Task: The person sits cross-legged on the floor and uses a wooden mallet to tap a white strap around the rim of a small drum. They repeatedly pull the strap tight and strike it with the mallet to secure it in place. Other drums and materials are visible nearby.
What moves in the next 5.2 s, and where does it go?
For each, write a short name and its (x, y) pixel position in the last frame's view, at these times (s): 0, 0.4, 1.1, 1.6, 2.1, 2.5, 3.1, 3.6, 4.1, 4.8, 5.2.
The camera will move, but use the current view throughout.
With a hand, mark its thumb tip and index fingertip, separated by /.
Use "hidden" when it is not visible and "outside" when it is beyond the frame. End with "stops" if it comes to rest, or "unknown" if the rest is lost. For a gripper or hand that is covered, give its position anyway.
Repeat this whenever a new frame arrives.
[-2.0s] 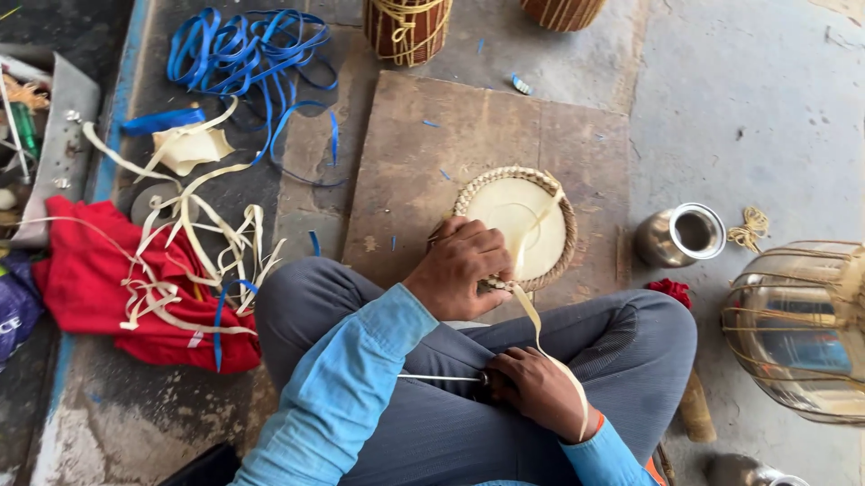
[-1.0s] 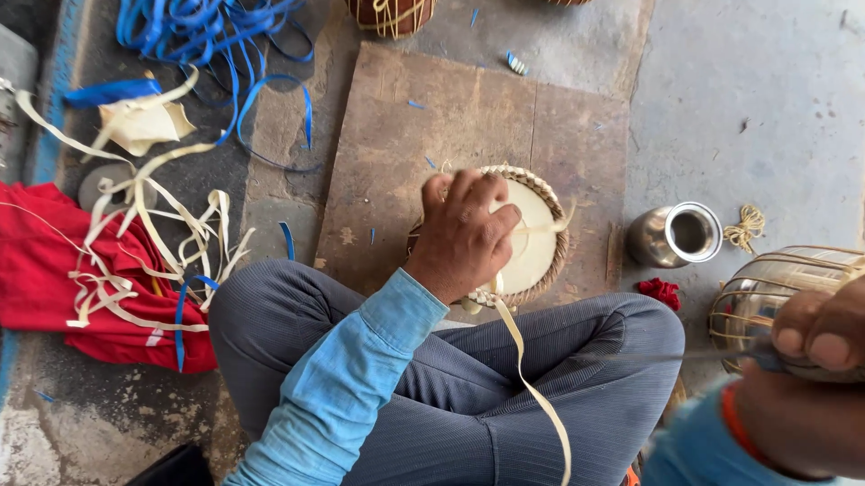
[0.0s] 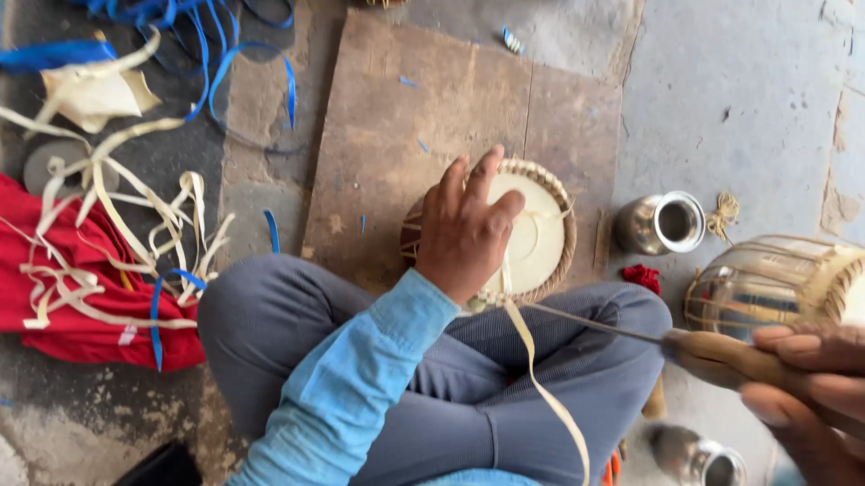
long awl with wooden handle: (670, 344) (675, 405) (589, 421) (550, 407) outside outside outside outside (526, 422) (514, 406) (539, 463)
white rawhide lacing strap: (531, 364) (531, 364) (531, 364) (531, 364) (553, 314) (534, 332) (518, 328) (513, 327) (513, 325) (512, 318) (503, 334)
left hand: (510, 212)/(510, 203) (512, 212)/(516, 202) (510, 215)/(516, 206) (510, 214)/(513, 202) (546, 296)/(541, 303) (549, 369)/(528, 361) (490, 265)/(464, 271) (485, 270)/(460, 280) (486, 269)/(460, 279) (511, 295)/(487, 289) (495, 288)/(488, 281)
right hand: (744, 428)/(738, 386) (721, 464)/(691, 398) (612, 463)/(613, 419) (557, 451)/(560, 408) (620, 388)/(618, 344) (577, 373)/(561, 375) outside outside/(606, 480) (526, 438)/(502, 415) (515, 413)/(493, 405) (533, 437)/(521, 408)

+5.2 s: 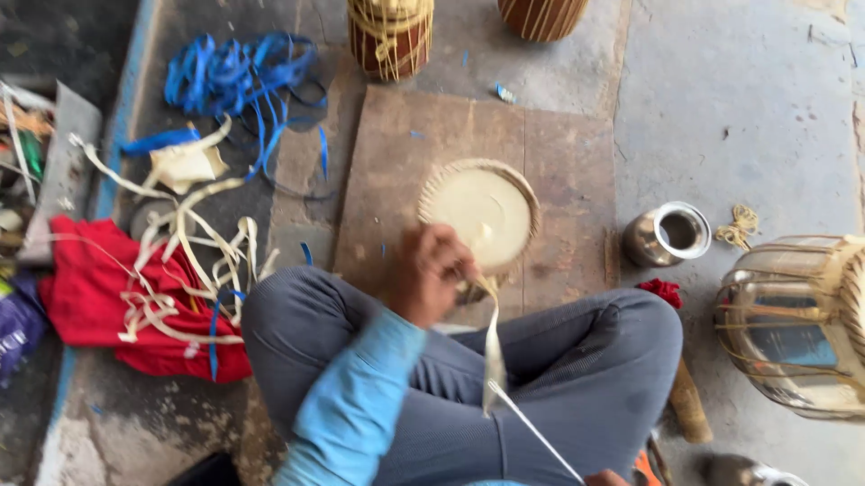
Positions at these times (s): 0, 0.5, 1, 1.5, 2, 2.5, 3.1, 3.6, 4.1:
small maroon drum with braided rim: (478, 220) (480, 229) (482, 234) (483, 233) (482, 235) (484, 238) (484, 238) (488, 224) (480, 188)
long awl with wooden handle: (551, 451) (458, 378) (458, 378) (458, 378) (458, 378) (458, 378) (458, 378) (458, 378) (477, 345)
white rawhide lacing strap: (493, 313) (485, 309) (481, 316) (478, 313) (481, 307) (474, 319) (482, 331) (487, 266) (478, 73)
left hand: (480, 273)/(471, 265) (471, 281)/(466, 270) (478, 280)/(469, 271) (470, 230)/(461, 215) (503, 196)/(484, 172) (500, 184)/(480, 182) (459, 287)/(480, 269) (494, 270)/(485, 266) (500, 146)/(476, 150)
right hand: (547, 430)/(532, 402) (484, 353)/(479, 334) (491, 313)/(504, 307) (505, 308)/(485, 320) (528, 321)/(515, 334) (516, 312)/(502, 325) (522, 346)/(495, 346) (541, 349)/(526, 370) (506, 372)/(504, 351)

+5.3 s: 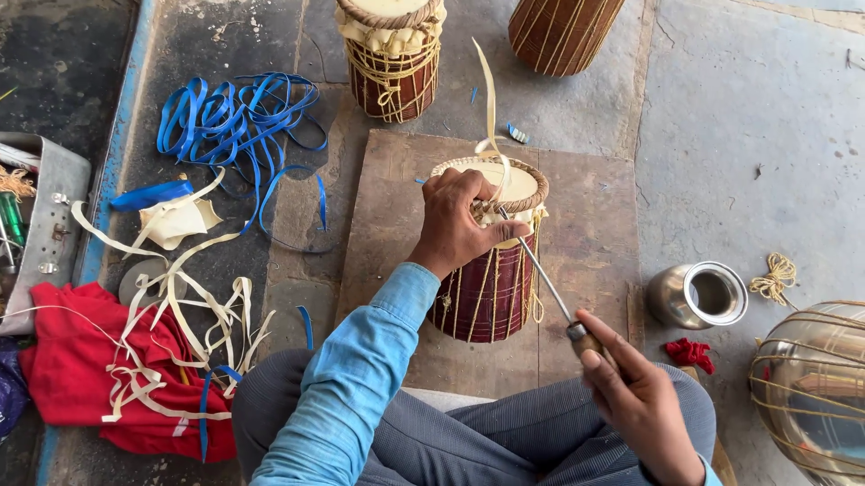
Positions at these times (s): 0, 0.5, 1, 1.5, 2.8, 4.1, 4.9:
small maroon drum with braided rim: (487, 254) (487, 253) (495, 264) (513, 283) (520, 280) (511, 270) (522, 253)
long awl with wooden handle: (568, 319) (546, 318) (516, 338) (532, 385) (532, 385) (546, 374) (543, 429)
white rawhide lacing strap: (491, 128) (493, 127) (473, 147) (578, 306) (538, 272) (521, 215) (556, 193)
left hand: (528, 236)/(490, 205) (529, 232)/(490, 208) (522, 228)/(499, 220) (530, 301)/(534, 300) (543, 288)/(531, 281) (530, 247)/(522, 243) (543, 219)/(549, 216)
right hand: (591, 358)/(578, 321) (560, 357)/(551, 322) (502, 366)/(507, 323) (582, 331)/(541, 339) (564, 300)/(569, 289) (531, 377)/(521, 359) (560, 427)/(557, 407)

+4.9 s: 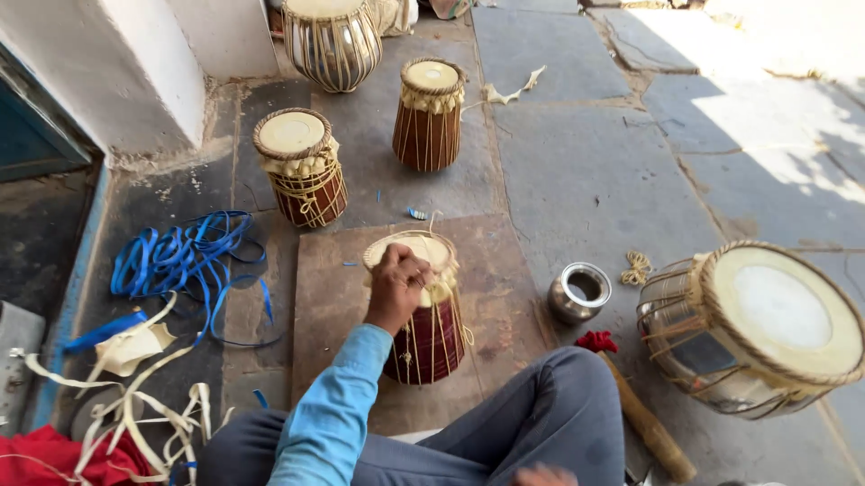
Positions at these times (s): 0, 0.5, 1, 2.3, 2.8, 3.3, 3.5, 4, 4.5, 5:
small maroon drum with braided rim: (419, 306) (420, 322) (426, 319) (414, 319) (422, 325) (404, 321) (403, 321) (402, 313) (402, 301) (401, 304)
long awl with wooden handle: (463, 437) (471, 470) (471, 470) (471, 470) (460, 468) (452, 466) (450, 465) (504, 357) (485, 346) (494, 338)
white rawhide lacing strap: (430, 257) (445, 320) (442, 330) (438, 347) (438, 336) (420, 356) (413, 354) (412, 320) stops
left hand: (427, 278)/(430, 273) (446, 332)/(443, 323) (448, 332)/(447, 323) (433, 321)/(426, 297) (430, 317)/(430, 319) (427, 303)/(417, 307) (420, 298)/(408, 303) (412, 274)/(402, 273) (424, 285)/(398, 270) (429, 292)/(399, 273)
right hand: (500, 454)/(494, 437) (469, 410)/(461, 396) (445, 345)/(455, 342) (456, 410)/(463, 402) (441, 365)/(440, 365) (459, 454)/(456, 443) (474, 461)/(465, 451) (525, 379)/(512, 359) (502, 383)/(502, 347) (513, 376)/(503, 336)

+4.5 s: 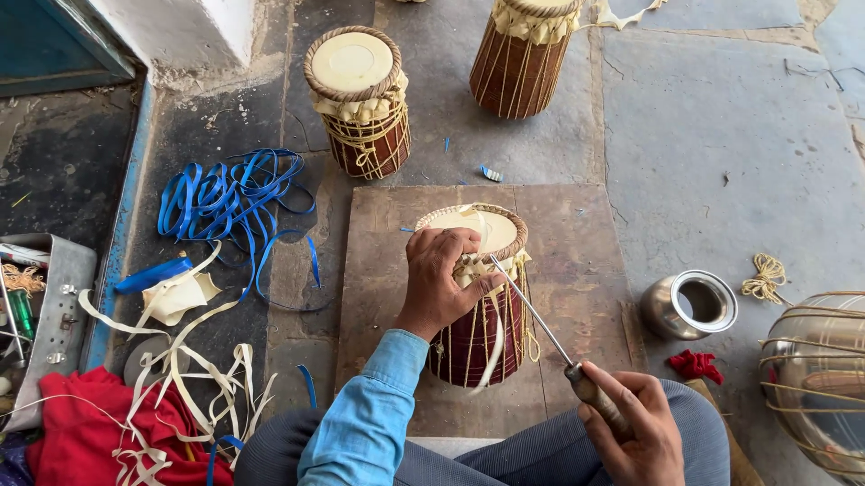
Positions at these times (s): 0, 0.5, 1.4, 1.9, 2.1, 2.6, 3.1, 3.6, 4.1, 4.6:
small maroon drum with braided rim: (473, 294) (472, 297) (476, 293) (479, 307) (482, 317) (489, 326) (489, 326) (487, 322) stops
long awl with wooden handle: (569, 363) (586, 362) (612, 385) (544, 396) (530, 413) (553, 443) stops
white rawhide lacing strap: (499, 335) (499, 335) (499, 335) (516, 390) (511, 408) (527, 410) (527, 394) (516, 387) (512, 377) (507, 368)
left hand: (506, 280)/(473, 252) (511, 290)/(473, 256) (532, 310)/(486, 277) (525, 313)/(490, 294) (515, 315)/(498, 312) (518, 355)/(516, 355) (503, 328)/(497, 330) (519, 339)/(507, 327) (504, 330)/(495, 329) (514, 333)/(505, 326)
right hand: (582, 411)/(591, 368) (600, 409)/(598, 360) (653, 417)/(631, 375) (573, 425)/(545, 390) (556, 428)/(527, 404) (531, 380)/(519, 380) (552, 349)/(536, 347) (526, 342)/(528, 333) (536, 339)/(536, 333) (524, 338)/(525, 326)

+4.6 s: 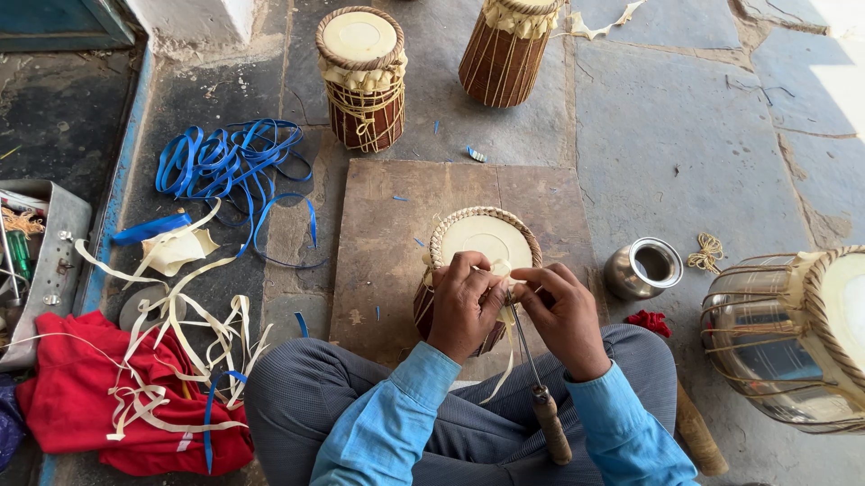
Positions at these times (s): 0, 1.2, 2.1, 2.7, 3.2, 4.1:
small maroon drum with braided rim: (481, 273) (479, 277) (485, 296) stops
long awl with wooden handle: (538, 385) outside (473, 459) stops
white rawhide lacing strap: (506, 300) (518, 310) (518, 366) (508, 365) (517, 367) (499, 360)
left hand: (507, 284)/(499, 279) (497, 302)/(505, 294) (502, 357)/(514, 340) (497, 366)/(510, 331) (500, 364)/(509, 331) (484, 360)/(490, 342)
right hand: (516, 288)/(517, 279) (566, 485)/(563, 478) (534, 391)/(536, 385) (514, 371)/(515, 364) (527, 380)/(525, 375) (490, 380)/(503, 384)

